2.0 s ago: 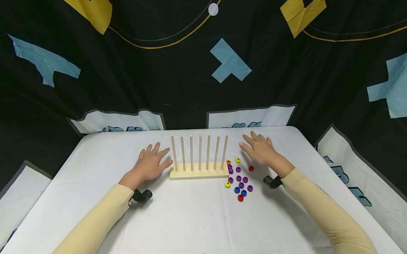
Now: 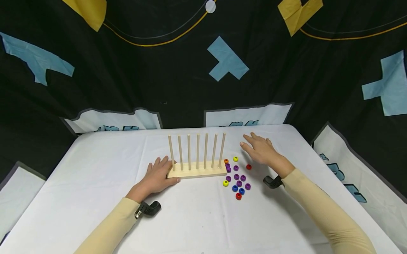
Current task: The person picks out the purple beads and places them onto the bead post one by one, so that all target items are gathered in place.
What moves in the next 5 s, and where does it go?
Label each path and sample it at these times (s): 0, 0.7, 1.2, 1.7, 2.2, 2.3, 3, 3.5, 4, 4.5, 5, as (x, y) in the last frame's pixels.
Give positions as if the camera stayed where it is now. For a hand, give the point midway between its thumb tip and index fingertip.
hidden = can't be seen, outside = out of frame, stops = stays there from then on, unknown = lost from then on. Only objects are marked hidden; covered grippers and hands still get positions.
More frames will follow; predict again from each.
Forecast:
right hand: (238, 139) (237, 143) (236, 150) (232, 153) (230, 157) (229, 158) (229, 165) stops

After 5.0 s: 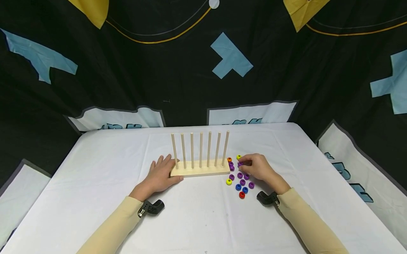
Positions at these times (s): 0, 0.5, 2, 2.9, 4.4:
purple bead: (240, 164) (240, 163) (240, 153) (235, 141) (228, 129)
right hand: (233, 164) (234, 164) (234, 153) (229, 141) (222, 130)

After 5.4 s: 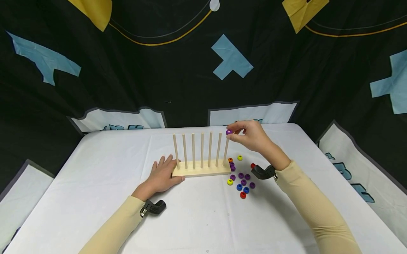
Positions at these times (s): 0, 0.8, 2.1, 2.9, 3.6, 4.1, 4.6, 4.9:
purple bead: (229, 132) (224, 164) stops
right hand: (223, 133) (223, 135) (225, 140) (226, 151) (226, 157) (226, 160) stops

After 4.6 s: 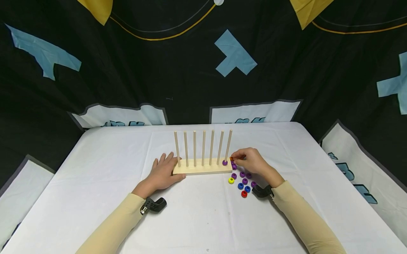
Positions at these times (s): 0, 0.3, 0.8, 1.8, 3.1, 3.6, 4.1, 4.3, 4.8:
purple bead: (233, 163) (233, 163) (233, 163) (233, 164) (237, 151) (238, 145) (237, 141) (237, 139) (237, 135)
right hand: (228, 159) (228, 160) (228, 162) (227, 163) (232, 152) (231, 145) (231, 141) (231, 140) (231, 135)

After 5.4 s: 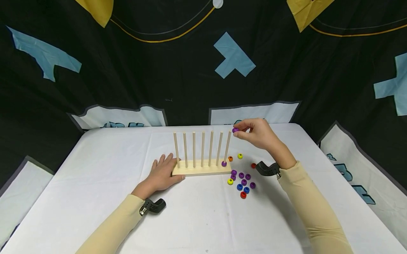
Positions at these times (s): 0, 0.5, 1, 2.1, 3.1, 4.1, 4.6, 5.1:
purple bead: (235, 130) (232, 127) (231, 128) (230, 132) (228, 139) (225, 161) stops
right hand: (229, 131) (226, 129) (224, 129) (224, 133) (224, 134) (227, 137) (230, 141) (233, 152)

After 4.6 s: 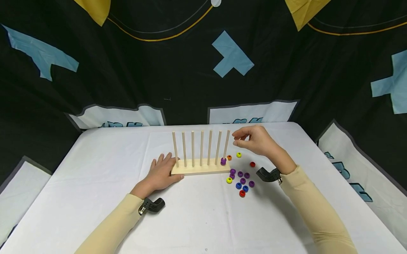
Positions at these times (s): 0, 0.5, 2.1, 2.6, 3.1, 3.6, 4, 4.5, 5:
right hand: (229, 140) (231, 151) (236, 167) (234, 171) stops

